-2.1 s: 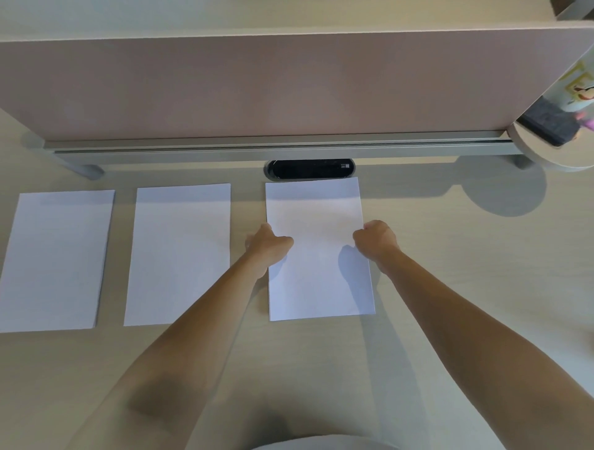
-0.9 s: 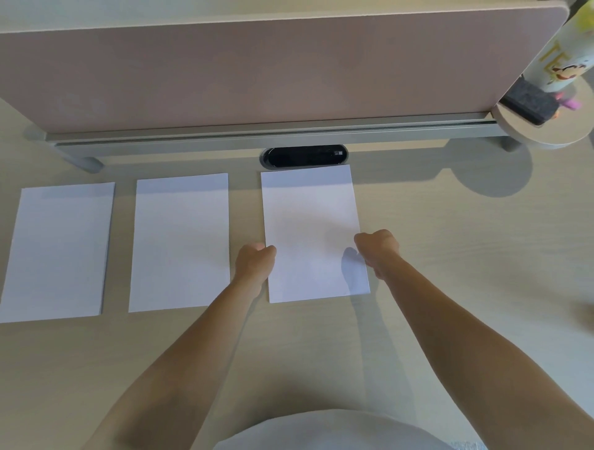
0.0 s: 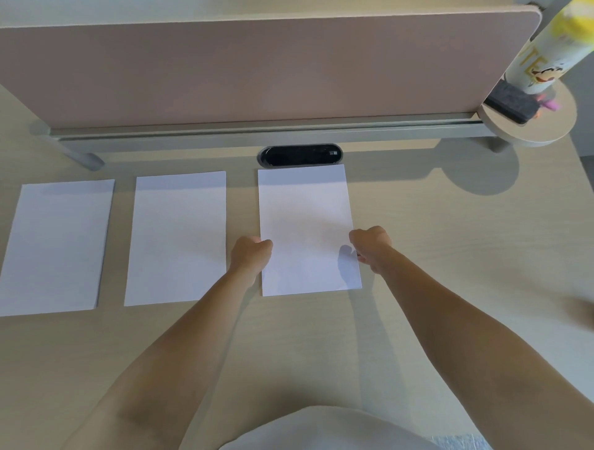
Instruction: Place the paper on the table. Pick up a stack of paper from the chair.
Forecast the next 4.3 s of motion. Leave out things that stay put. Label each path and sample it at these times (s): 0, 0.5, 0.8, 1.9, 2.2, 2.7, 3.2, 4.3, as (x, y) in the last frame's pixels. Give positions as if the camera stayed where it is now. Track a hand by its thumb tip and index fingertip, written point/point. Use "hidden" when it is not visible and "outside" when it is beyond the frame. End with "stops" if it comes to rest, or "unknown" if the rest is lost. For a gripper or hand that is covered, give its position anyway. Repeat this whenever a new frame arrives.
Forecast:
white paper stack: (307, 228) (306, 228) (306, 229) (327, 240) (327, 240) hidden hidden hidden
left hand: (262, 252)/(254, 248) (259, 251)/(253, 248) (263, 250)/(260, 250) outside outside outside outside outside
right hand: (355, 244)/(357, 244) (354, 238)/(359, 239) (357, 243)/(359, 244) outside outside outside outside outside

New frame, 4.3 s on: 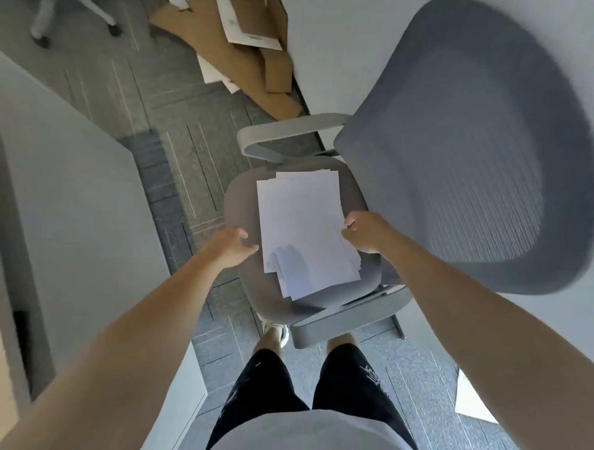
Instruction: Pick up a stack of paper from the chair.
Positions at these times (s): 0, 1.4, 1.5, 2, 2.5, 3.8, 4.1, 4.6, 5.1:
left hand: (259, 244)/(245, 236) (283, 243)/(264, 243) (281, 235)/(268, 239) (290, 240)/(286, 245) (291, 240)/(281, 241) (286, 244)/(281, 251) (285, 247)/(278, 256) (283, 247)/(285, 252) (284, 246)/(284, 253)
right hand: (344, 229)/(347, 221) (327, 229)/(325, 229) (331, 223)/(331, 223) (338, 223)/(343, 223) (331, 227)/(343, 221) (329, 228)/(337, 224) (328, 225)/(336, 221) stops

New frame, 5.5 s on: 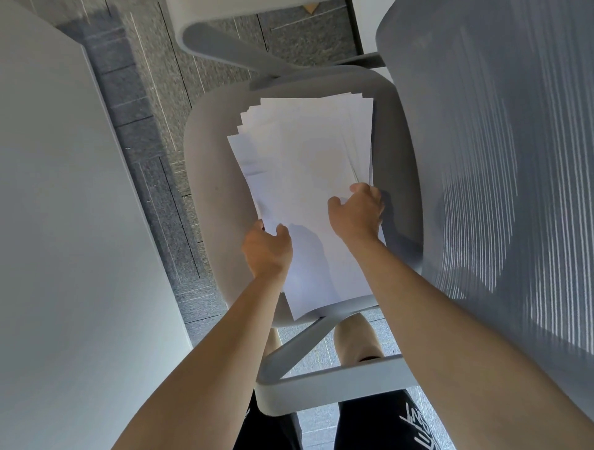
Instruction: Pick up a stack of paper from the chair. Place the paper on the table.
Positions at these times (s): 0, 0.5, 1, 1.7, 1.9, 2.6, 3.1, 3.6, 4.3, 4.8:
white paper stack: (304, 208) (303, 208) (296, 200) hidden hidden hidden outside outside hidden hidden
left hand: (276, 222)/(262, 226) (278, 221)/(277, 236) (252, 210)/(253, 213) unknown
right hand: (337, 198)/(352, 189) (339, 197)/(359, 189) (343, 173)/(345, 180) unknown

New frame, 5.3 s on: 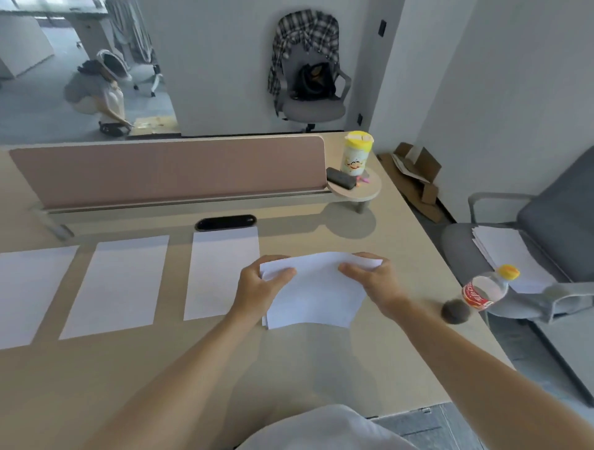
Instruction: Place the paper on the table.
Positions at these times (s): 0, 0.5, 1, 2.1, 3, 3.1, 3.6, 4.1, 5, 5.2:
white paper stack: (316, 289) (308, 291) (308, 288) (311, 294) (319, 284) (319, 288) (324, 280) (321, 278) (315, 271) (315, 272)
left hand: (294, 269)/(289, 262) (271, 258)/(277, 267) (273, 250)/(286, 267) (293, 282)/(290, 282) (290, 232)/(282, 235) (291, 238)/(287, 241) (285, 264)/(286, 272) (289, 258)/(293, 265) (291, 258)/(290, 264) (290, 259)/(288, 263)
right hand: (339, 265)/(340, 263) (332, 280)/(334, 277) (331, 276)/(335, 278) (335, 286)/(336, 283) (363, 252)/(368, 271) (361, 255)/(367, 275) (357, 251)/(361, 261) (350, 246)/(351, 256) (343, 248)/(348, 254) (343, 247)/(347, 258)

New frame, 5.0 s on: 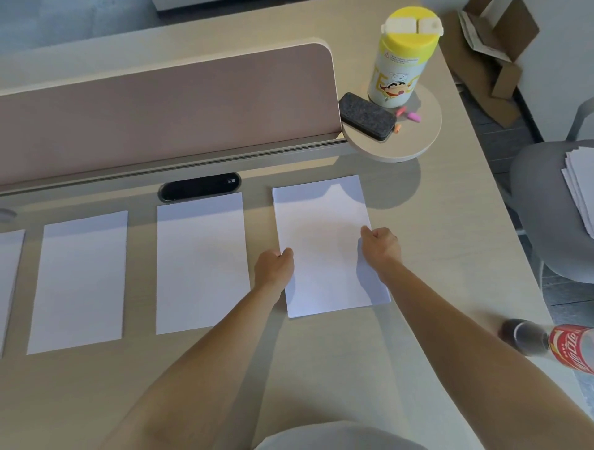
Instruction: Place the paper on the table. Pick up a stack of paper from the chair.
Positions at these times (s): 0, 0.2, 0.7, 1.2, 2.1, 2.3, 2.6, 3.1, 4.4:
left hand: (286, 252)/(285, 261) (284, 253)/(281, 263) (282, 254)/(281, 259) (282, 262)/(279, 270) outside outside outside outside outside
right hand: (365, 228)/(371, 241) (365, 227)/(370, 241) (364, 225)/(365, 241) (369, 230)/(375, 232) outside outside outside outside outside

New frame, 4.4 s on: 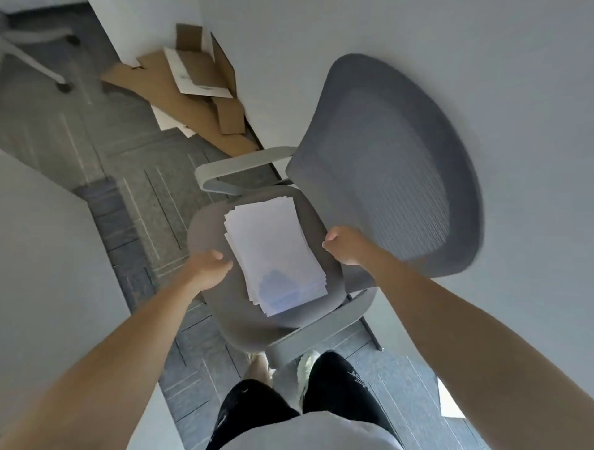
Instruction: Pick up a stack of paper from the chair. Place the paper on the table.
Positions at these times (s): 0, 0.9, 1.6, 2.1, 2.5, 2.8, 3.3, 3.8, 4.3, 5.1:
white paper stack: (275, 252) (273, 254) (268, 257) (268, 259) (264, 265) (268, 263) (234, 233) (73, 330) outside outside
left hand: (228, 262)/(226, 272) (255, 252)/(246, 253) (246, 259)/(247, 267) (244, 263)/(243, 274) (243, 265)/(243, 276) (244, 260)/(247, 265) (196, 238)/(201, 247) outside unknown
right hand: (328, 240)/(332, 254) (290, 245)/(299, 243) (287, 244)/(295, 242) (287, 243)/(295, 239) (283, 246)/(289, 243) (285, 242)/(289, 243) (253, 200)/(247, 203) (59, 276)/(43, 284) outside outside

